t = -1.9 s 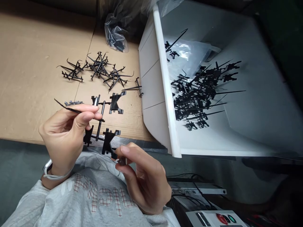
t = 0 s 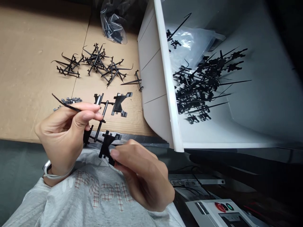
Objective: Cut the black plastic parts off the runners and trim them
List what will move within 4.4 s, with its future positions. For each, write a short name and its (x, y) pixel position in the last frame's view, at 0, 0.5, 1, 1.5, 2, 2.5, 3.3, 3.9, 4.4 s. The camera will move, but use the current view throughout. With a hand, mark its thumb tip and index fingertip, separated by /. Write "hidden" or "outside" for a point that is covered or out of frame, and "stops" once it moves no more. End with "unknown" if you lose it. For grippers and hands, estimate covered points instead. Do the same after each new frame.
utility knife: (116, 159) (132, 143) (129, 138) (134, 139) (125, 140) (122, 141) (132, 136) (145, 125) (148, 126)
black plastic runner: (101, 120) (105, 118) (101, 115) (98, 113) (89, 113) (93, 118) (96, 122) (98, 135) (98, 138)
black plastic forked part: (98, 100) (105, 105) (97, 97) (90, 90) (80, 89) (86, 92) (93, 96) (99, 105) (99, 109)
black plastic forked part: (108, 146) (112, 131) (129, 124) (109, 134) (102, 140) (105, 147) (104, 154) (101, 168) (102, 174)
black plastic forked part: (121, 104) (116, 96) (117, 95) (118, 95) (110, 92) (116, 98) (121, 106) (125, 125) (126, 127)
black plastic forked part: (88, 136) (96, 139) (87, 134) (79, 129) (69, 132) (71, 135) (73, 136) (72, 142) (73, 147)
left hand: (86, 103)/(96, 107) (94, 95)/(86, 101) unknown
right hand: (115, 159)/(103, 150) (124, 146)/(129, 129) (114, 130)/(120, 115) (132, 142)/(126, 114) (117, 145)/(128, 120) (112, 146)/(115, 123) (123, 140)/(127, 122) (131, 130)/(149, 107) (134, 129)/(148, 109)

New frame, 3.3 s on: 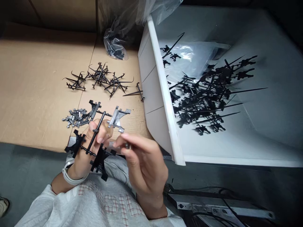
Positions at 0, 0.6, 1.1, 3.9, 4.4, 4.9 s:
utility knife: (127, 146) (139, 136) (141, 137) (124, 157) (132, 157) (137, 140)
black plastic runner: (96, 132) (97, 144) (97, 146) (110, 136) (102, 136) (101, 151)
black plastic forked part: (94, 110) (99, 117) (99, 120) (103, 114) (109, 117) (104, 129)
black plastic forked part: (101, 161) (98, 175) (99, 181) (135, 131) (136, 137) (129, 135)
black plastic forked part: (118, 118) (125, 135) (126, 137) (127, 120) (136, 140) (125, 137)
black plastic forked part: (75, 144) (76, 149) (78, 154) (90, 149) (85, 138) (120, 161)
left hand: (95, 118)/(97, 144) (95, 127)/(93, 152) (98, 131)/(94, 158) (113, 115)/(100, 139) (118, 119)/(95, 145) (126, 139)/(112, 150)
right hand: (120, 149)/(121, 133) (129, 140)/(139, 120) (131, 140)/(137, 123) (135, 125)/(132, 128) (135, 130)/(131, 134) (120, 135)/(118, 134)

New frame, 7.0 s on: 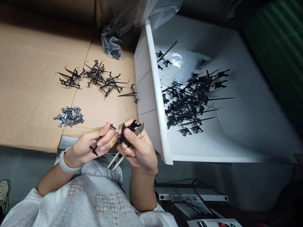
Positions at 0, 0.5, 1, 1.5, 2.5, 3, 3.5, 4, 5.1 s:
utility knife: (125, 149) (123, 143) (122, 136) (128, 134) (120, 143) (120, 147) (123, 152) (119, 152) (120, 155)
black plastic runner: (103, 139) (85, 101) (74, 80) stops
black plastic forked part: (123, 135) (111, 127) (111, 122) (103, 121) (103, 124) (109, 138) (110, 147) (111, 149) (113, 155)
black plastic forked part: (133, 129) (118, 126) (115, 126) stops
black plastic forked part: (129, 132) (115, 126) (114, 125) stops
black plastic forked part: (126, 137) (114, 128) (113, 124) (107, 123) stops
left hand: (117, 118)/(93, 143) (86, 77)/(82, 85) (109, 126)/(109, 122) (108, 119)/(100, 121) (110, 118)/(105, 126) (115, 130)/(108, 145) (114, 137)/(111, 152) (114, 140)/(114, 156) (117, 144)/(112, 165)
right hand: (122, 124)/(121, 131) (106, 122)/(110, 128) (110, 128)/(110, 119) (122, 125)/(122, 116) (121, 149)/(116, 139) (119, 155)/(107, 146) (120, 157)/(108, 151) (121, 156)/(112, 137) (122, 162)/(115, 146)

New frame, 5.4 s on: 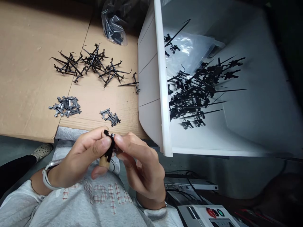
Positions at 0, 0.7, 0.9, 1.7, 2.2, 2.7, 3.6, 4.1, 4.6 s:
left hand: (111, 134)/(109, 153) (108, 136)/(104, 155) (111, 138)/(106, 156) (105, 134)/(100, 154) (104, 134)/(103, 155) (108, 133)/(103, 155) (110, 127)/(103, 150) (110, 128)/(101, 149) (111, 131)/(100, 152)
right hand: (119, 154)/(110, 136) (116, 154)/(108, 137) (117, 154)/(108, 137) (114, 152)/(103, 136) (111, 153)/(103, 137) (111, 154)/(103, 136) (122, 146)/(119, 144) (104, 159)/(111, 150) unknown

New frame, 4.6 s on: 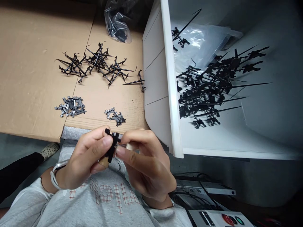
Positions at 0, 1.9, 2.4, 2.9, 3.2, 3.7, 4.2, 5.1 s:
utility knife: hidden (132, 145) (129, 146) (126, 146) (124, 144) stops

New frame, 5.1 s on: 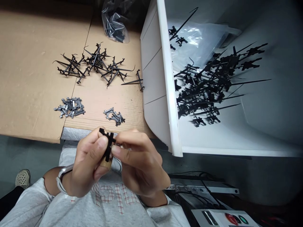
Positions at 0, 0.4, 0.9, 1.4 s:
utility knife: (121, 145) (123, 144) (132, 147) (130, 146)
black plastic forked part: (108, 143) (110, 143) (91, 123) (75, 107)
left hand: (110, 130)/(101, 151) (112, 131)/(104, 155) (89, 118)/(87, 130) (81, 106)/(82, 100)
right hand: (120, 151)/(107, 153) (128, 145)/(121, 144) (135, 140)/(130, 138) (128, 137)/(127, 133)

